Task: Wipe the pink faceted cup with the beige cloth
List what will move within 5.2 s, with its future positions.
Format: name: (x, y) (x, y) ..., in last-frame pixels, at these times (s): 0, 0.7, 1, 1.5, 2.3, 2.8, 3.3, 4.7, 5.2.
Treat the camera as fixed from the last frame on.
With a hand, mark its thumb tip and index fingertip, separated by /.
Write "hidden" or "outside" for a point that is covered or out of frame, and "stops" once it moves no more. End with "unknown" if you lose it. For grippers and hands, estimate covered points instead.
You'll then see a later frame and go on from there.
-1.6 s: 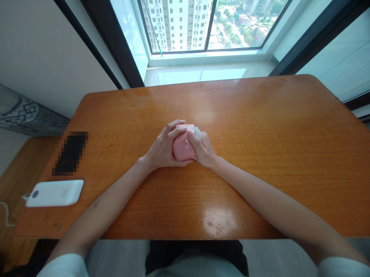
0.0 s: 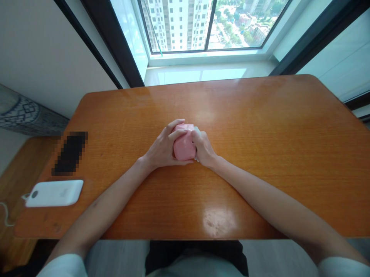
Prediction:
pale beige cloth: (197, 131) (195, 139) (195, 140) (194, 142) (194, 140) (194, 140) (194, 140) (197, 135) (196, 138)
left hand: (191, 166)/(188, 131) (190, 165)/(186, 129) (188, 168)/(182, 123) (189, 166)/(184, 128) (188, 163)/(183, 127) (188, 162)/(183, 127) (188, 162)/(182, 126) (187, 163)/(187, 135) (186, 169)/(181, 123)
right hand: (189, 130)/(188, 145) (183, 147)/(188, 150) (182, 146)/(190, 152) (179, 153)/(190, 154) (179, 145)/(192, 151) (179, 145)/(193, 152) (181, 145)/(192, 151) (187, 136)/(192, 147) (183, 142)/(191, 151)

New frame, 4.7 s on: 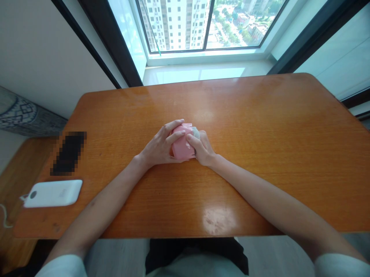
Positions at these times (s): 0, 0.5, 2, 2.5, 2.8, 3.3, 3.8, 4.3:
left hand: (186, 162)/(186, 133) (185, 168)/(180, 122) (188, 168)/(184, 126) (188, 163)/(185, 127) (186, 171)/(179, 125) (186, 163)/(183, 126) (189, 164)/(183, 128) (189, 164)/(184, 130)
right hand: (185, 135)/(190, 146) (181, 140)/(190, 149) (185, 129)/(188, 143) (180, 144)/(188, 149) (182, 137)/(189, 147) (180, 146)/(189, 151) (179, 143)/(184, 148) (181, 139)/(184, 145)

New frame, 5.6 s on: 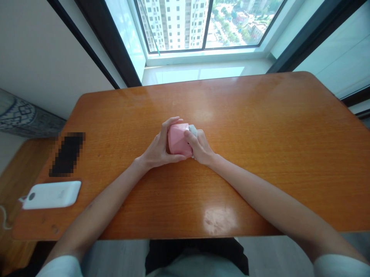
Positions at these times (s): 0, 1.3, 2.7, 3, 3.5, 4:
left hand: (186, 164)/(179, 121) (188, 164)/(185, 129) (186, 156)/(181, 124) (189, 163)/(185, 129) (188, 163)/(185, 129) (188, 168)/(179, 124)
right hand: (182, 131)/(186, 144) (184, 128)/(183, 140) (178, 138)/(188, 147) (182, 131)/(183, 142) (183, 128)/(184, 141) (183, 127)/(186, 143)

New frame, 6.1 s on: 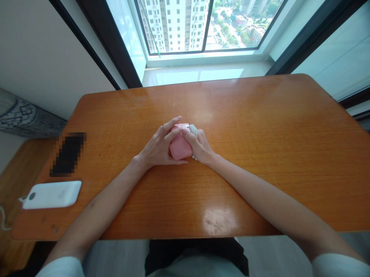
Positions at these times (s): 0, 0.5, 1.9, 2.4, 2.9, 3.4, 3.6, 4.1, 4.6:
right hand: (182, 127)/(184, 142) (180, 131)/(187, 144) (182, 135)/(184, 144) (186, 128)/(186, 142) (183, 131)/(188, 143) (185, 126)/(188, 141) (181, 143)/(185, 148) (188, 128)/(187, 142) (189, 123)/(188, 140)

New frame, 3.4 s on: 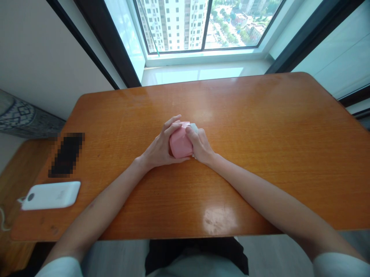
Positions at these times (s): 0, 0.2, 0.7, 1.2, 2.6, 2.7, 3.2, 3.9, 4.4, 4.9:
pale beige cloth: (194, 129) (192, 137) (195, 128) (195, 126) (191, 139) (191, 137) (190, 136) (193, 132) stops
right hand: (185, 126)/(187, 141) (180, 143)/(185, 148) (187, 128)/(187, 142) (188, 123)/(187, 140) (178, 149)/(185, 150) (179, 144)/(186, 149) (181, 141)/(183, 147) (184, 132)/(186, 144) (186, 129)/(188, 144) (184, 135)/(183, 143)

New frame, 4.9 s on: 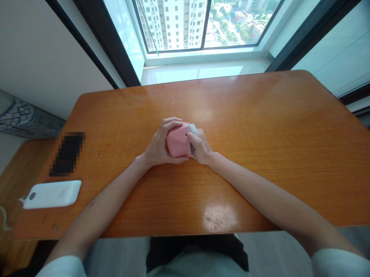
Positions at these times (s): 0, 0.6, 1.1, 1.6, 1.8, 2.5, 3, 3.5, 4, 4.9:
pale beige cloth: (193, 131) (193, 131) (190, 136) (190, 136) (189, 136) (190, 137) stops
left hand: (187, 163)/(181, 126) (185, 166)/(184, 133) (182, 156)/(178, 125) (179, 157)/(179, 124) (175, 163)/(183, 137) (178, 152)/(186, 132) (168, 128)/(183, 127) (174, 158)/(182, 136) (173, 143)/(184, 131) (176, 154)/(184, 137)
right hand: (183, 134)/(182, 142) (184, 129)/(183, 141) (177, 143)/(184, 149) (176, 141)/(186, 150) (178, 140)/(184, 150) (176, 147)/(175, 151) (172, 150)/(184, 152) stops

